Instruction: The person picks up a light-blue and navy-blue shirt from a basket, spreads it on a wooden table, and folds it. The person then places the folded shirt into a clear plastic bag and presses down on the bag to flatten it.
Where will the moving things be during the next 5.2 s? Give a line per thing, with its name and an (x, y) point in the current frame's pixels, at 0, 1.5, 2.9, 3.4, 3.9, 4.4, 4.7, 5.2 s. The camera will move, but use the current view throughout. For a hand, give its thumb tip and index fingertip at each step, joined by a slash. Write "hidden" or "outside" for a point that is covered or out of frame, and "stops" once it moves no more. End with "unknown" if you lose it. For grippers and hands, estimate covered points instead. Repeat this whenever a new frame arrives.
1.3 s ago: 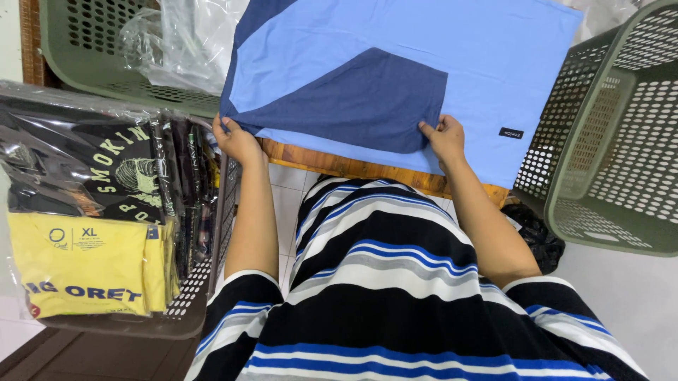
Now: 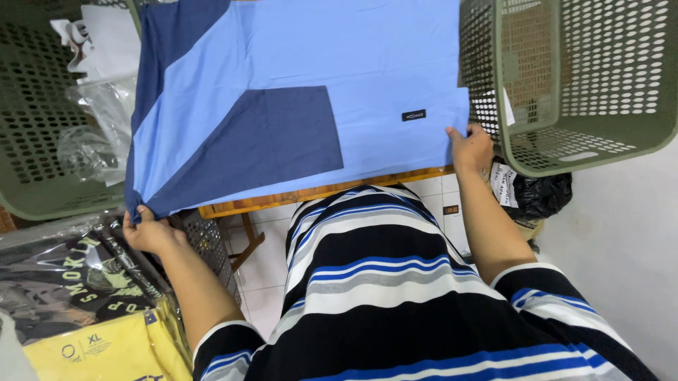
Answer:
light-blue and navy shirt: (302, 85) (380, 65) (339, 77) (317, 86) (319, 84) (318, 92) (316, 100) (310, 100)
left hand: (139, 205)/(125, 210) (462, 83)/(460, 80) (315, 120)/(311, 102) (253, 149)/(238, 145) (240, 141)/(224, 139) (288, 176)/(253, 159) (251, 175)/(219, 166) (233, 180)/(199, 182)
right hand: (448, 131)/(463, 131) (486, 140)/(480, 137) (456, 119)/(467, 98) (467, 105)/(472, 95) (467, 107)/(488, 93) (417, 149)/(430, 121) stops

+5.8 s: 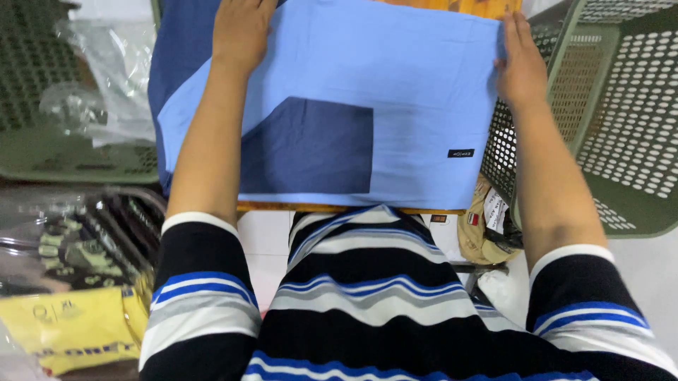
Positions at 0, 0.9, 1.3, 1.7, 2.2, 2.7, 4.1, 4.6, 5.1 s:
light-blue and navy shirt: (328, 101) (338, 107) (328, 122) (309, 158) (318, 151) (300, 158) (302, 140) (294, 142) (293, 146)
right hand: (503, 71)/(503, 22) (513, 59)/(515, 57) (534, 84)/(515, 58) (497, 156)/(481, 132) (506, 173)/(493, 145) (444, 138)/(457, 106) (433, 129)/(443, 97) (431, 127)/(442, 97) (459, 114)/(481, 85)

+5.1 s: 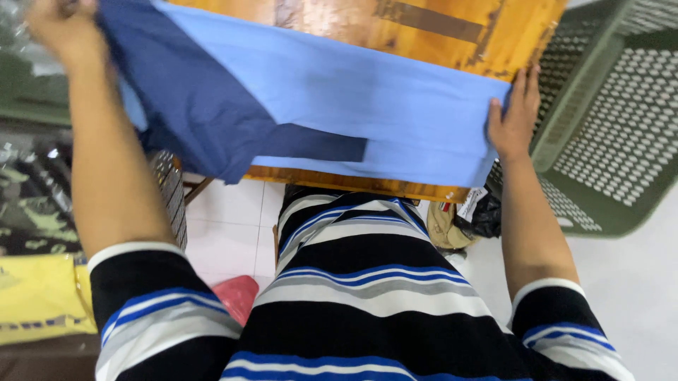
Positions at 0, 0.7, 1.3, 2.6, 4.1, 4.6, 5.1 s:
light-blue and navy shirt: (307, 106) (337, 112) (355, 127) (315, 115) (270, 146) (275, 131) (300, 110)
right hand: (496, 97)/(525, 70) (498, 134)/(501, 144) (522, 159)/(525, 141) (415, 146)/(441, 118) (225, 241)/(225, 218) (289, 136)/(285, 117) (376, 94)/(365, 66)

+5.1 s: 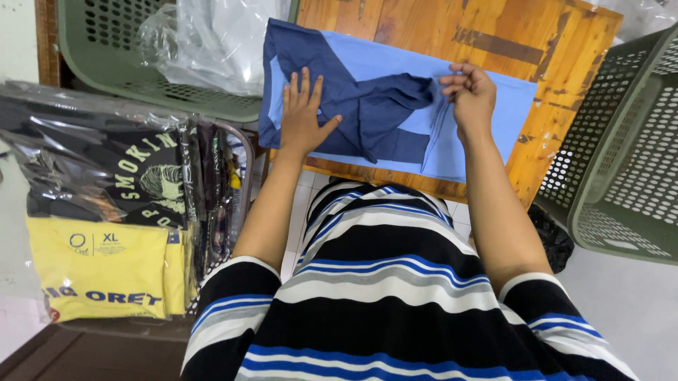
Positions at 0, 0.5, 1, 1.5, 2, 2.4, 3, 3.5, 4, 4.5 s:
left hand: (341, 115)/(320, 75) (356, 131)/(316, 73) (328, 91)/(329, 70) (321, 73)/(322, 55) (385, 154)/(382, 89) (434, 168)/(435, 113) (412, 120)/(414, 98) (445, 146)/(463, 119) (414, 124)/(415, 93) (351, 94)/(337, 68)
right hand: (458, 94)/(452, 69) (417, 139)/(420, 138) (411, 106)/(423, 95) (451, 125)/(452, 125) (455, 129)/(456, 123) (442, 145)/(436, 119) (446, 121)/(469, 98) (528, 142)/(537, 123) (455, 129)/(464, 104) (497, 142)/(510, 140)

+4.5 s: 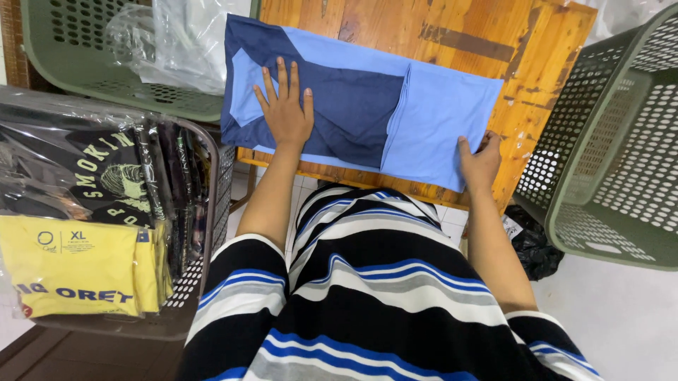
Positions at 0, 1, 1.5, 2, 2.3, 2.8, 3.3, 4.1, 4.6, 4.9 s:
light-blue and navy shirt: (358, 106) (392, 103) (374, 105) (373, 106) (371, 104) (360, 106) (338, 103) (373, 106) (436, 129) (388, 110)
left hand: (308, 88)/(294, 63) (362, 105)/(354, 82) (325, 108)/(316, 87) (314, 125)/(309, 100) (304, 137)/(301, 115) (294, 143)/(303, 124) (270, 136)/(266, 120) (419, 153)/(432, 124) (373, 142)/(379, 110) (365, 120)/(373, 101)
right hand: (463, 139)/(478, 137) (381, 126)/(384, 109) (393, 132)/(409, 106) (390, 133)/(404, 106) (342, 128)/(323, 117) (313, 117)/(310, 117) (334, 109)/(338, 80) (427, 116)/(427, 108) (552, 152)/(555, 130) (435, 115)/(447, 98)

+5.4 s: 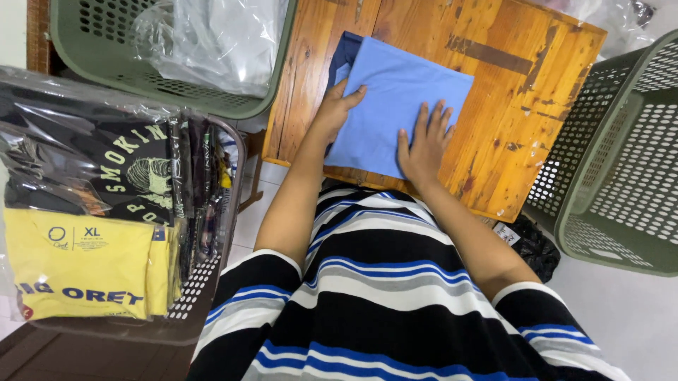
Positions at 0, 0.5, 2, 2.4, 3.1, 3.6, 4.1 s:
light-blue and navy shirt: (394, 109) (397, 107) (401, 103) (398, 104) (415, 112) (440, 124) (432, 125)
left hand: (370, 85)/(367, 74) (346, 81)/(336, 64) (386, 121)/(390, 92) (344, 118)/(314, 94) (349, 126)/(326, 87) (397, 88)/(391, 89) (386, 183)/(374, 174)
right hand: (400, 130)/(423, 102) (402, 132)/(424, 106) (418, 121)/(446, 97) (387, 145)/(407, 113) (452, 123)/(441, 114) (535, 103)/(527, 101) (481, 171)/(488, 163)

